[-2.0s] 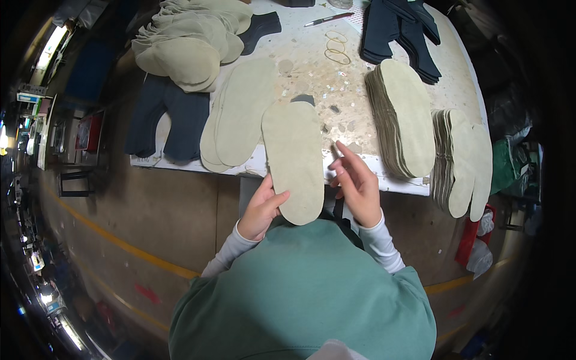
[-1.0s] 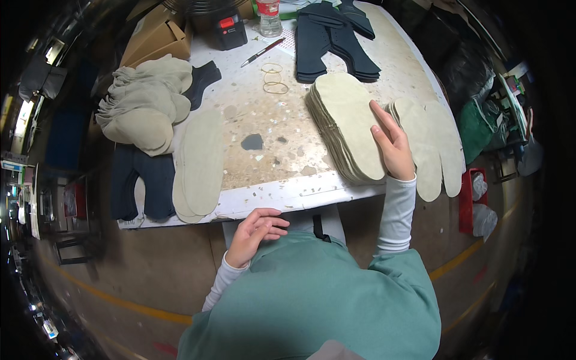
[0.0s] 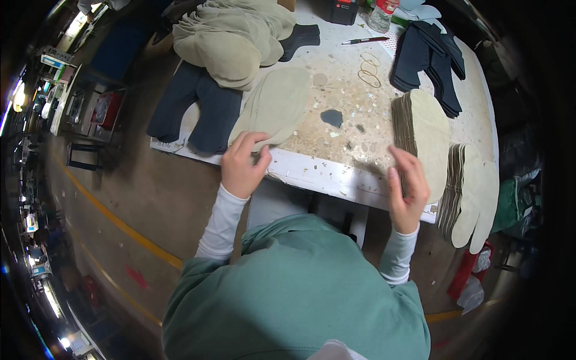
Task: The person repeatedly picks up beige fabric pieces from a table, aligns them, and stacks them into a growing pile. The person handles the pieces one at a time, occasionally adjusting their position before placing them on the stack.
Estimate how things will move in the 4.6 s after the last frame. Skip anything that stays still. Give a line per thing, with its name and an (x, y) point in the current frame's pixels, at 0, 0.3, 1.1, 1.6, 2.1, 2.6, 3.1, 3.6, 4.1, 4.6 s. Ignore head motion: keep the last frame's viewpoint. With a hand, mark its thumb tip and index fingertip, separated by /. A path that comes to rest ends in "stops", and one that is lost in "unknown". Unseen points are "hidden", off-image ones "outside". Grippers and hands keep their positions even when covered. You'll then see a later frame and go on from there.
beige fabric insole: (281, 106) (322, 143) (356, 156) (363, 149) (329, 173) (327, 178) (396, 165) (428, 146) stops
beige fabric insole: hidden (294, 143) (310, 149) (314, 157) (305, 181) hidden hidden hidden hidden hidden
beige fabric insole: (245, 117) (245, 117) (245, 117) (245, 117) (245, 117) (245, 117) (245, 117) (274, 114) (301, 127) (319, 146)
left hand: (266, 149)/(266, 138) (316, 195)/(320, 183) (285, 196)/(290, 192) (302, 195)/(305, 173) (300, 190)/(316, 193) (310, 200)/(323, 196) (278, 160)/(278, 145) (259, 154)/(256, 137) (297, 162)/(299, 152) (280, 169)/(284, 169)
right hand: (390, 169)/(391, 149) (352, 157)/(354, 138) (372, 175)/(380, 147) (376, 186)/(375, 158) (339, 212)/(343, 170) (357, 195)/(360, 171) (409, 170)/(394, 134) (441, 157)/(445, 138) (439, 161)/(443, 134) (422, 159)/(441, 130)

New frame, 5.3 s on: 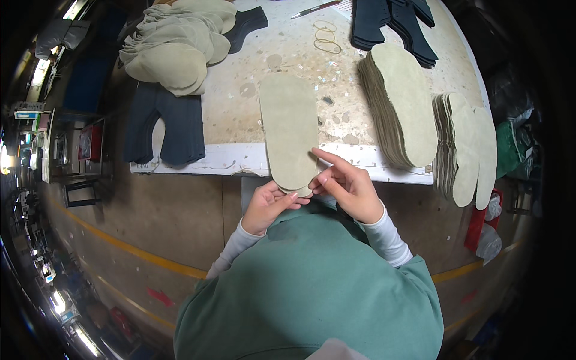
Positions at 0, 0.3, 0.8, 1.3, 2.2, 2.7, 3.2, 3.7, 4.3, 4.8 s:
beige fabric insole: (290, 130) (288, 131) (287, 130) (339, 131) (342, 133) (340, 137) (340, 137) (346, 135) (295, 153) (309, 151)
beige fabric insole: (304, 192) (306, 191) (309, 187) (290, 136) (290, 135) (289, 135) (290, 135) (291, 142) (269, 159) hidden
left hand: (294, 194)/(299, 182) (294, 195)/(297, 180) (295, 192)/(287, 164) (287, 187)/(277, 158) (307, 189)/(314, 177) (305, 188)/(314, 183) (277, 180)/(283, 166) (284, 182)/(280, 154) (286, 185)/(285, 162) (313, 199)/(321, 185)
right hand: (323, 177)/(316, 149) (323, 167)/(319, 143) (312, 153)/(310, 120) (359, 152)/(361, 119) (327, 186)/(327, 172) (360, 200)/(363, 195) (379, 188)/(380, 180) (369, 170)/(367, 139) (317, 197)/(316, 153) (338, 159)/(325, 128)

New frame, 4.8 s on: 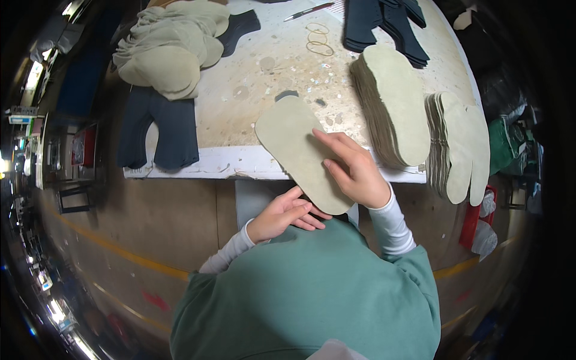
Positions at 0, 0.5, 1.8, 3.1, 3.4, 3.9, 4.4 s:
beige fabric insole: (302, 153) (397, 98) hidden hidden hidden hidden hidden
neat stack of beige insoles: (391, 108) (391, 108) (392, 109) (481, 103) (477, 112) (463, 113) (481, 125)
left hand: (307, 201)/(315, 187) (292, 175)/(301, 171) (386, 117)/(391, 95) (414, 73)/(431, 92) (437, 82)/(446, 100) (411, 88)/(414, 90) (240, 39)/(247, 28)
right hand: (332, 160)/(318, 130) (421, 111)/(419, 80) (371, 34)/(378, 54) (516, 79)/(507, 68) (512, 111)/(499, 102) (498, 122)/(503, 123) (396, 72)/(395, 57)

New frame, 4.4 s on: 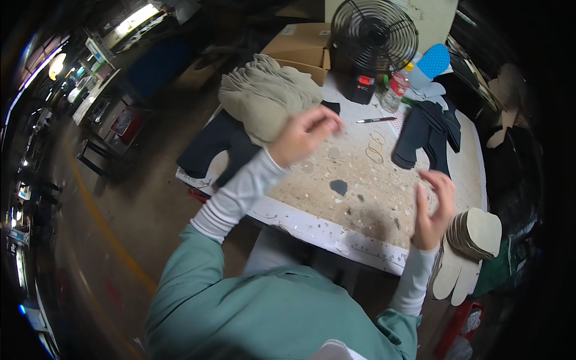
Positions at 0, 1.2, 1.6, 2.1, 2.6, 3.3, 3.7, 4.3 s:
bundle of beige insoles: (256, 110) (238, 115) (247, 119) (307, 172) (301, 179) (307, 175) (304, 187) (291, 220)
yellow rubber band: hidden hidden hidden (314, 173) (301, 165) (334, 166) (347, 156) hidden
left hand: (332, 130)/(339, 124) (217, 130)/(219, 103) (217, 149)/(209, 123) (243, 197)/(286, 179) (267, 194)/(283, 192) (297, 181)/(313, 181) (294, 204)/(301, 196) (275, 242)/(278, 223)
right hand: (421, 189)/(424, 178) (256, 129)/(254, 104) (277, 98)/(279, 82) (332, 119)/(334, 107) (330, 161)/(335, 151) (343, 164)/(345, 170) (354, 152)/(357, 163) (405, 132)/(406, 136)

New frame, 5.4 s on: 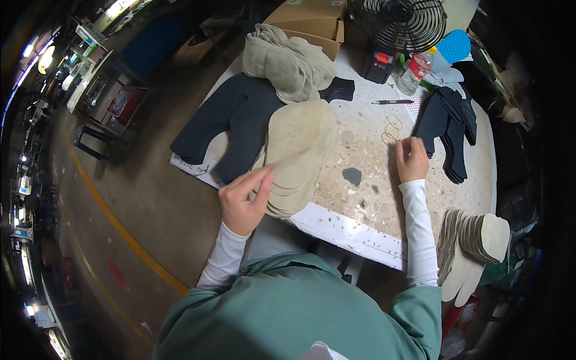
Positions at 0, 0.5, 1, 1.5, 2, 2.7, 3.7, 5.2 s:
beige fabric insole: (297, 139) (338, 182) (337, 189) (358, 193) (378, 199) stops
beige fabric insole: hidden hidden (312, 200) (330, 205) (339, 190) (339, 190) (371, 170) (377, 167)
left hand: (271, 177)/(272, 165) (335, 237)/(338, 230) (309, 240)/(315, 240) (317, 234)/(320, 203) (319, 221)/(323, 191) (311, 232)/(317, 204) (326, 238)/(338, 209) (288, 186)/(288, 171)
right hand: (399, 145)/(404, 132) (386, 149)/(391, 135) (320, 240)/(327, 219) (380, 227)/(381, 211) (350, 332)/(338, 320) (349, 359)/(329, 350) (391, 209)/(401, 187) (392, 215)/(414, 193)

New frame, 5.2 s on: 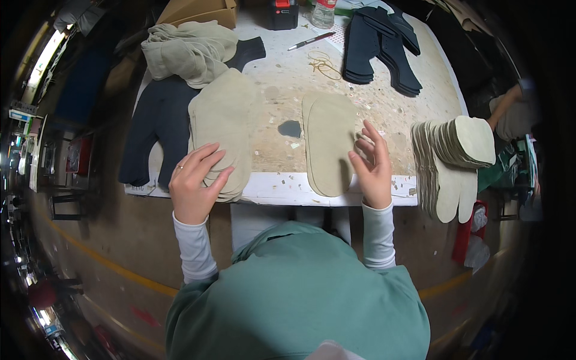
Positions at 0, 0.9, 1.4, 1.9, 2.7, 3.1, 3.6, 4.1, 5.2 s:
beige fabric insole: (332, 144) (332, 144) (364, 141) stops
beige fabric insole: (307, 117) (307, 117) (341, 107) (345, 102) stops
beige fabric insole: (223, 117) (223, 117) (222, 117) (291, 147) (329, 156) (331, 149) (330, 146) (329, 157) (287, 172)
beige fabric insole: hidden hidden hidden (260, 147) (285, 160) (285, 158) (286, 155) (284, 159) (263, 178)
left hand: (228, 168)/(221, 153) (224, 169)/(217, 154) (215, 156)/(214, 150) (298, 192)/(299, 187) (272, 206)/(275, 194) (285, 201)/(265, 162) (295, 200)/(280, 160) (264, 210)/(254, 179) (283, 201)/(279, 177)
right hand: (351, 153)/(367, 122) (346, 160)/(363, 129) (374, 156)/(377, 130) (324, 151)/(320, 130) (347, 174)/(350, 147) (333, 189)/(335, 170) (322, 191)/(321, 185) (398, 147)/(406, 128) (301, 212)/(301, 168)

